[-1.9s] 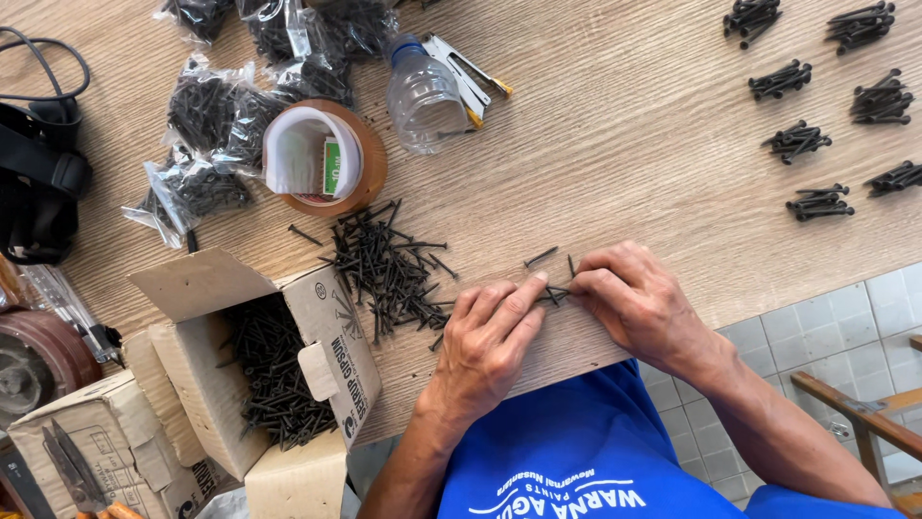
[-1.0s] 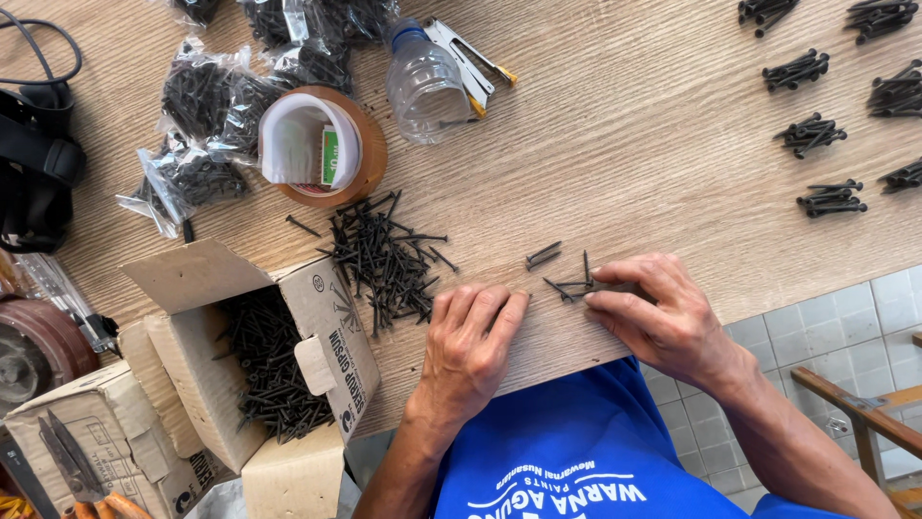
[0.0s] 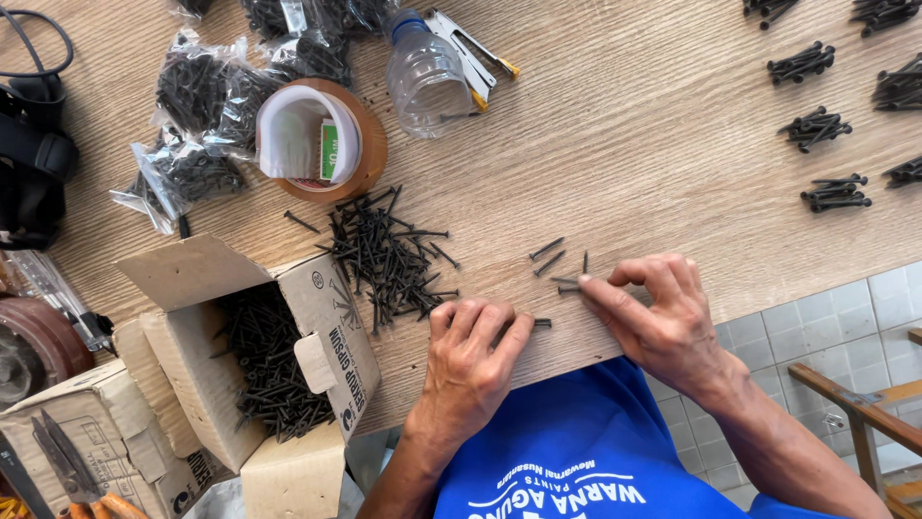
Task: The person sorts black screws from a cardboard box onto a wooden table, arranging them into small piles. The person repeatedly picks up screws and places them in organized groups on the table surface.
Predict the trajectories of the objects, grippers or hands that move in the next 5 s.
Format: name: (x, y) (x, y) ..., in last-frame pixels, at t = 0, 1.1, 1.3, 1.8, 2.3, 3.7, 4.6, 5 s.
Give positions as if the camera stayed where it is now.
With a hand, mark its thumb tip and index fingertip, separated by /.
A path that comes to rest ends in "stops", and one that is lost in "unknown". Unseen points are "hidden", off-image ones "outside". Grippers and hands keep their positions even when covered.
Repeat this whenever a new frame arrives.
small bunch of black screws: (566, 291) (574, 307) (562, 308) (567, 309) (576, 310) (553, 315) hidden hidden
left hand: (519, 320)/(527, 317) (559, 320)/(569, 317) (545, 316)/(562, 317) (547, 318)/(562, 306) (557, 322)/(571, 313) (544, 324)/(550, 330) stops
right hand: (590, 295)/(584, 279) (579, 291)/(581, 282) (573, 311)/(567, 292) (588, 315)/(573, 297) (538, 259)/(537, 254) (453, 229)/(463, 229) (483, 232)/(500, 238) (514, 256)/(521, 258)

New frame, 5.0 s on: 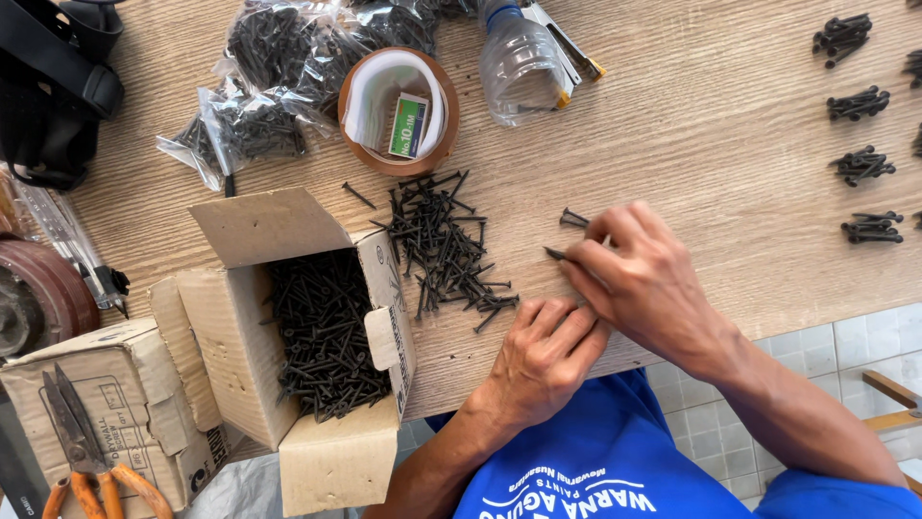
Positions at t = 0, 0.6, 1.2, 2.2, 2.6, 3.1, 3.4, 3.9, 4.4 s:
small bunch of black screws: hidden (604, 305) (659, 302) outside outside outside outside outside hidden
left hand: (604, 325)/(604, 330) (598, 315)/(596, 287) (616, 320)/(636, 308) (671, 13)/outside (676, 14)/outside (675, 14)/outside (677, 37)/outside (480, 282)/(478, 260) (515, 290)/(514, 268)
right hand: (570, 255)/(577, 258) (610, 287)/(597, 289) (649, 314)/(624, 300) outside outside outside outside (483, 243)/(457, 227) (557, 258)/(542, 254)

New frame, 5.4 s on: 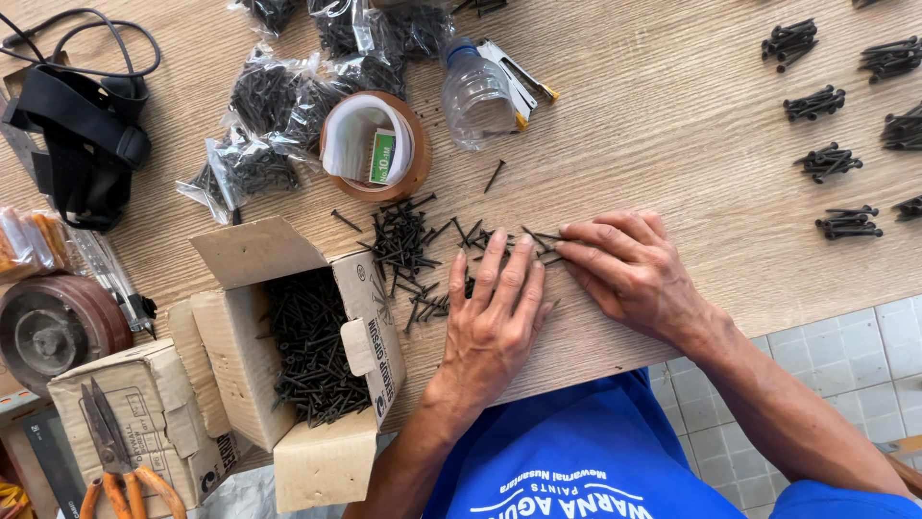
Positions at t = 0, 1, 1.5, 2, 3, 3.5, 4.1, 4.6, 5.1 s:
small bunch of black screws: (545, 247) (562, 251) (565, 259) (573, 281) (578, 303) stops
left hand: (556, 300)/(543, 267) (544, 270)/(555, 245) (552, 269)/(564, 268) (559, 284)/(568, 281) (570, 318)/(573, 318) (573, 319)/(576, 318) (572, 317)/(575, 318) (564, 318)/(575, 317) (563, 319)/(575, 317)
right hand: (568, 261)/(558, 251) (573, 262)/(566, 252) (517, 175)/(519, 175) (579, 279)/(578, 278) (575, 218)/(568, 210) (578, 247)/(581, 213) (583, 241)/(586, 235) (602, 234)/(593, 206) (605, 232)/(597, 223)

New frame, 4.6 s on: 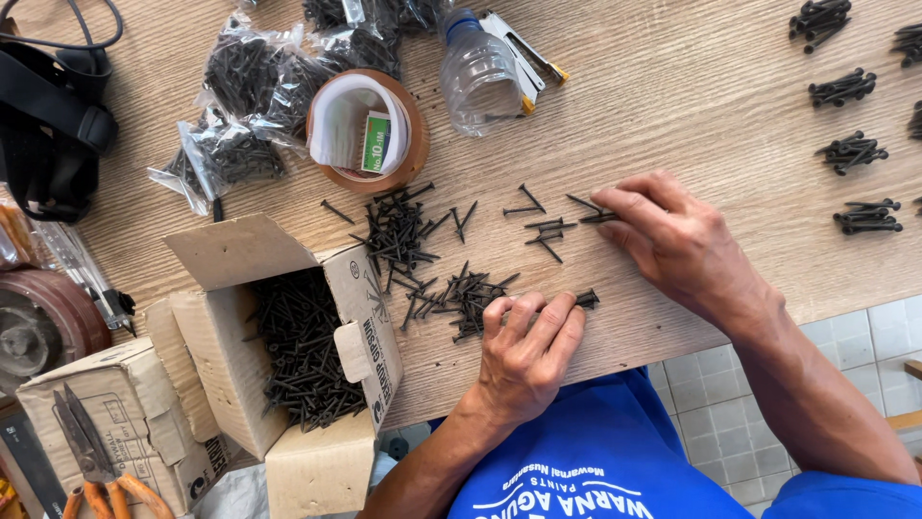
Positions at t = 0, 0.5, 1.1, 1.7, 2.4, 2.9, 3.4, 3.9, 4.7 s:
small bunch of black screws: (585, 300) (584, 299) (584, 300) (584, 300) (607, 296) (632, 288) (666, 143) outside outside
left hand: (567, 315)/(577, 313) (565, 317)/(578, 314) (569, 315)/(577, 313) (571, 315)/(578, 315) (599, 308)/(601, 273) (607, 303)/(620, 294) (668, 176)/(674, 186) (688, 22)/(671, 33) (655, 39)/(679, 9)
right hand: (607, 225)/(599, 195) (611, 223)/(603, 214) (597, 218)/(578, 215) (621, 244)/(624, 236) (620, 307)/(604, 277) (639, 307)/(621, 275) (670, 193)/(672, 163) (701, 9)/(711, 25) (692, 25)/outside

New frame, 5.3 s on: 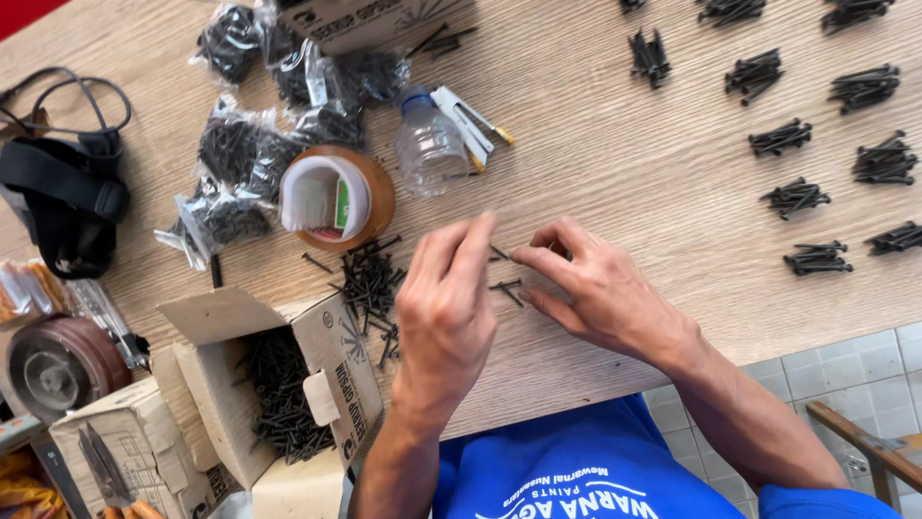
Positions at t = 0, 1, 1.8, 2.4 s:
small bunch of black screws: (506, 285) (482, 275) (537, 311) (545, 317)
left hand: (471, 250)/(493, 213) (433, 294)/(444, 258) (493, 305)/(490, 311) (527, 324)/(538, 277)
right hand: (524, 289)/(514, 256) (493, 274)/(483, 272) (551, 315)/(545, 314) (551, 324)/(546, 292)

